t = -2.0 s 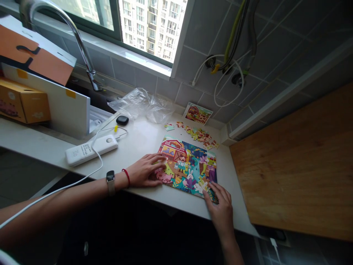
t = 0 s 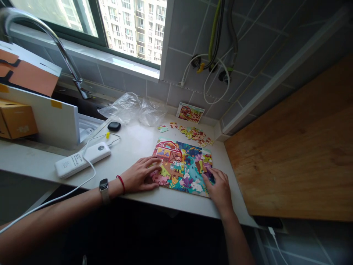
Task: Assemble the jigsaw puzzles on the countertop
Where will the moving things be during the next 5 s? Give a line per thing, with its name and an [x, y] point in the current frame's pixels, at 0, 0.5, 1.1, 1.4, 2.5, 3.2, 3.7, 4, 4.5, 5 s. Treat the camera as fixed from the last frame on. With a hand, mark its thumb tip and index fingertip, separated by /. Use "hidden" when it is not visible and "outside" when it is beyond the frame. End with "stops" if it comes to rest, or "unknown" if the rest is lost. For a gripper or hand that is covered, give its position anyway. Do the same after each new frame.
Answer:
left hand: [158, 185]/[162, 171] [158, 186]/[161, 170] [158, 185]/[161, 170] [158, 185]/[161, 170] [158, 195]/[170, 180] [174, 183]/[182, 167] [181, 182]/[187, 165] stops
right hand: [204, 173]/[207, 168] [199, 176]/[201, 170] [183, 189]/[177, 186] [183, 188]/[175, 185] [184, 189]/[178, 185] [184, 189]/[179, 185] [185, 189]/[179, 186] [184, 189]/[179, 187] [204, 159]/[202, 154] [203, 158]/[200, 157]

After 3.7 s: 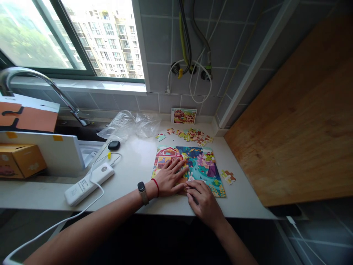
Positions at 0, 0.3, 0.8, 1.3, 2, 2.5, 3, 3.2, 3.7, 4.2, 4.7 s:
pink and red puzzle piece: hidden hidden hidden hidden [197, 135] [194, 135] [189, 148] [186, 150] [184, 150] [182, 155] [179, 158]
left hand: [186, 187]/[189, 168] [187, 186]/[189, 166] [187, 186]/[189, 166] [187, 186]/[189, 166] [187, 186]/[189, 166] [187, 185]/[189, 166] [183, 150]/[184, 149] [182, 154]/[182, 151] [181, 153]/[181, 152] stops
right hand: [190, 192]/[183, 191] [190, 193]/[183, 192] [206, 158]/[203, 153] [204, 157]/[202, 156] [193, 135]/[193, 135] [195, 133]/[192, 132] [188, 148]/[189, 147] [185, 150]/[187, 149] [184, 153]/[184, 149] [183, 157]/[182, 149] [180, 158]/[181, 151]

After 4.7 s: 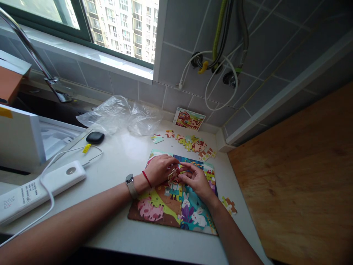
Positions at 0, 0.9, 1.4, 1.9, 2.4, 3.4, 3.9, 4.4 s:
pink and red puzzle piece: [175, 172] [174, 175] [174, 175] [181, 170] [186, 166] [184, 166] [208, 158] [219, 163]
left hand: [176, 166]/[177, 165] [176, 164]/[178, 165] [176, 164]/[178, 165] [171, 157]/[176, 158] [172, 159]/[176, 158] [171, 161]/[175, 162] [173, 163]/[175, 165] [173, 164]/[175, 166]
right hand: [178, 175]/[179, 164] [175, 178]/[176, 171] [175, 179]/[174, 173] [183, 172]/[184, 166] [187, 166]/[192, 166] [186, 167]/[190, 169] [209, 159]/[211, 160] [219, 158]/[219, 157]

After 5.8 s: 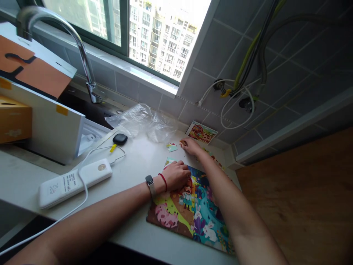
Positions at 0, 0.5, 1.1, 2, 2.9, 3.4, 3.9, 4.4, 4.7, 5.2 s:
pale turquoise puzzle piece: [173, 149] [171, 148] [193, 153] [189, 170] stops
yellow-green puzzle piece: hidden hidden hidden [198, 157] [198, 157] [198, 157] [198, 157] [198, 157] [197, 156] [204, 170]
left hand: [188, 178]/[187, 178] [188, 177]/[186, 178] [178, 157]/[185, 156] [179, 168]/[184, 170] [180, 168]/[185, 171] [186, 175]/[190, 168] [187, 185]/[191, 169] stops
right hand: [182, 146]/[180, 141] [168, 152]/[173, 145] [192, 156]/[191, 150] [192, 174]/[189, 171] [192, 175]/[189, 172] [192, 175]/[189, 172] [194, 175]/[189, 171] [207, 161]/[204, 157] [194, 158]/[200, 151] [207, 168]/[208, 164]

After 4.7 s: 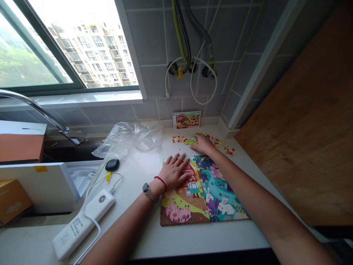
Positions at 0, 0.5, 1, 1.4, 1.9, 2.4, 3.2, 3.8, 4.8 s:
yellow-green puzzle piece: [194, 143] [203, 153] [206, 177] [205, 179] [203, 179] [203, 178] [204, 176] [199, 170] [198, 170]
left hand: [191, 175]/[190, 159] [192, 175]/[189, 159] [197, 178]/[200, 175] [197, 179]/[202, 177] [198, 184]/[203, 183] [196, 177]/[198, 177] [196, 176]/[198, 176] [189, 174]/[197, 171] [197, 180]/[201, 177]
right hand: [190, 146]/[194, 137] [203, 150]/[204, 146] [206, 173]/[210, 175] [207, 174]/[207, 174] [204, 184]/[200, 178] [205, 183]/[200, 178] [205, 180]/[200, 171] [203, 172]/[198, 166] [202, 171]/[197, 165]

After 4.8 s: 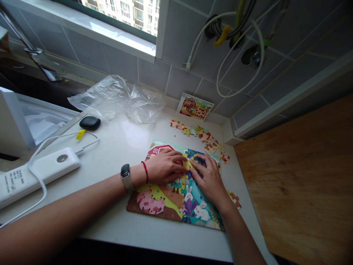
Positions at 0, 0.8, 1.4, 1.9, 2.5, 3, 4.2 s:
red and yellow patterned puzzle piece: [175, 124] [175, 124] [175, 124] [175, 124] [175, 124] [176, 124] [199, 150]
left hand: [184, 176]/[188, 173] [184, 182]/[190, 172] [184, 182]/[190, 173] [184, 182]/[190, 173] [183, 182]/[189, 173] [184, 182]/[188, 173] [180, 158]/[182, 154]
right hand: [192, 167]/[188, 160] [208, 168]/[210, 161] [212, 167]/[213, 159] [201, 143]/[200, 137] [181, 133]/[182, 124] [177, 126]/[180, 125] [195, 152]/[196, 145]

